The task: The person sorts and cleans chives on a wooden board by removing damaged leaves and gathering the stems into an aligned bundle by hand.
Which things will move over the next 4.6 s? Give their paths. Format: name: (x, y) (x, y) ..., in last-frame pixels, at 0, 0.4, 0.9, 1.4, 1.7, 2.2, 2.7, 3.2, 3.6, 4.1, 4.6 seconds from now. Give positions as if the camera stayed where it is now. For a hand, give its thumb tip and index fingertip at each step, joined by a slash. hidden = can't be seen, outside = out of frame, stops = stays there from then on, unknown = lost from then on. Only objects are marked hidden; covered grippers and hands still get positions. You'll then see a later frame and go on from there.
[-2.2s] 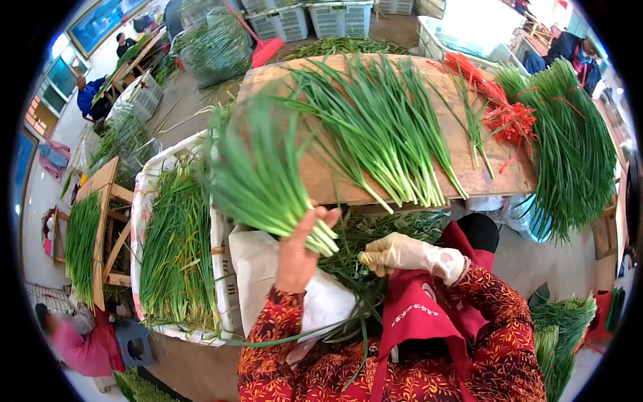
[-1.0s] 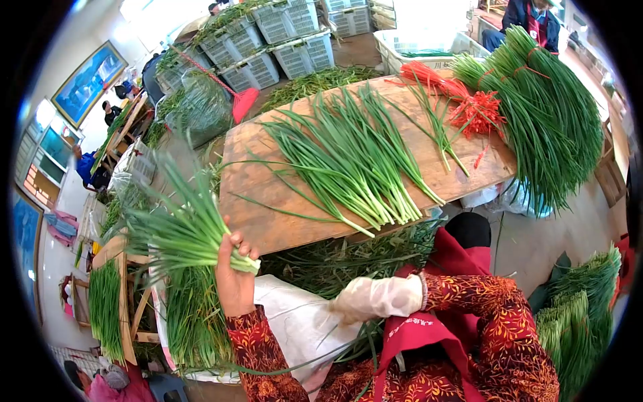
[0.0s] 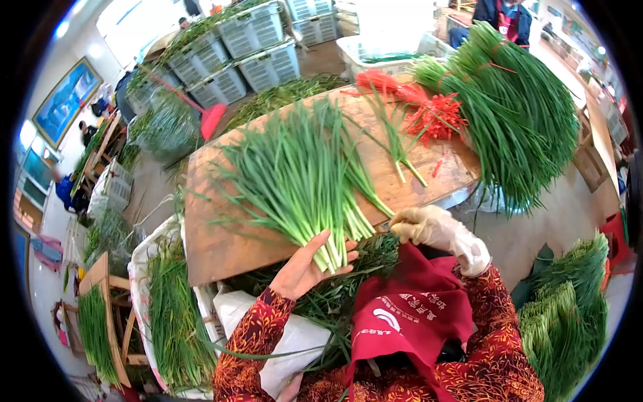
handful of green chives: (296, 186) (282, 190) (276, 184) (274, 196) (285, 185) hidden hidden hidden hidden hidden hidden
large loose bunch of chives: (347, 181) (347, 181) (347, 181) (313, 163) (315, 175) (317, 167) (345, 167) (345, 167) (345, 167) (345, 167) (342, 156)
left hand: (322, 231)/(346, 237) (333, 235)/(343, 229) (345, 220)/(353, 211) (228, 295)/(225, 288) (212, 254)/(220, 246) (306, 182)/(297, 173) (302, 188)/(285, 178) (232, 198)/(227, 184) (173, 243)/(162, 230) (335, 236)/(328, 212) (404, 187)/(413, 170)
right hand: (397, 229)/(395, 226) (339, 227)/(346, 224) (311, 226)/(305, 185) (312, 226)/(308, 186) (372, 180)/(383, 159) (369, 192)/(367, 180) (393, 193)/(393, 178) (280, 351)/(279, 345) (305, 318)/(304, 301) (356, 274)/(354, 266) (397, 204)/(403, 202)

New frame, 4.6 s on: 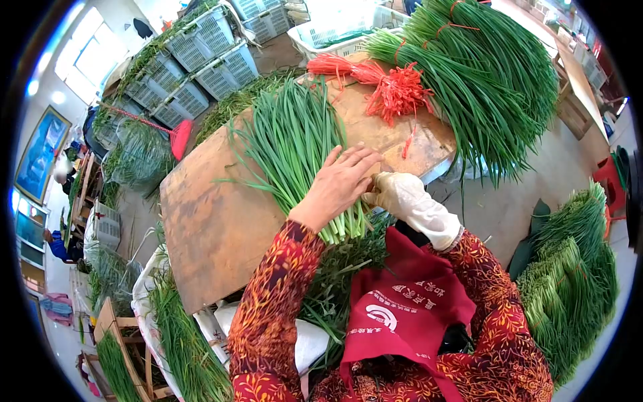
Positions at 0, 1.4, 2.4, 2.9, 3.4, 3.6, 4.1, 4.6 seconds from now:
large loose bunch of chives: (301, 156) (300, 161) (302, 162) (294, 164) (292, 170) stops
left hand: (369, 179)/(376, 158) (344, 174)/(348, 163) (312, 203)/(308, 182) (307, 212)/(311, 189) (296, 213)/(296, 187) (281, 226)/(271, 202) (306, 250)/(293, 233) (310, 244)/(296, 228)
right hand: (367, 197)/(374, 192) (346, 213)/(354, 206) (462, 234)/(465, 224) (330, 205)/(316, 181) (347, 200)/(335, 181) (323, 210)/(307, 195) (312, 210)/(295, 210) (302, 217)/(293, 207)

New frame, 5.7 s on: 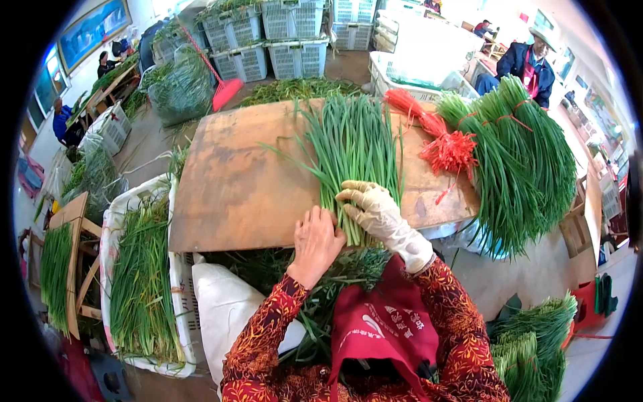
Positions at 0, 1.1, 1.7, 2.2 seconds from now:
large loose bunch of chives: (357, 166) (371, 174) stops
left hand: (334, 230)/(330, 222) (368, 212)/(351, 181) (373, 209)/(352, 179) (373, 218)/(385, 198)
right hand: (347, 207)/(343, 196) (401, 197)/(401, 183) (408, 207)/(416, 182) (404, 223)/(409, 197)

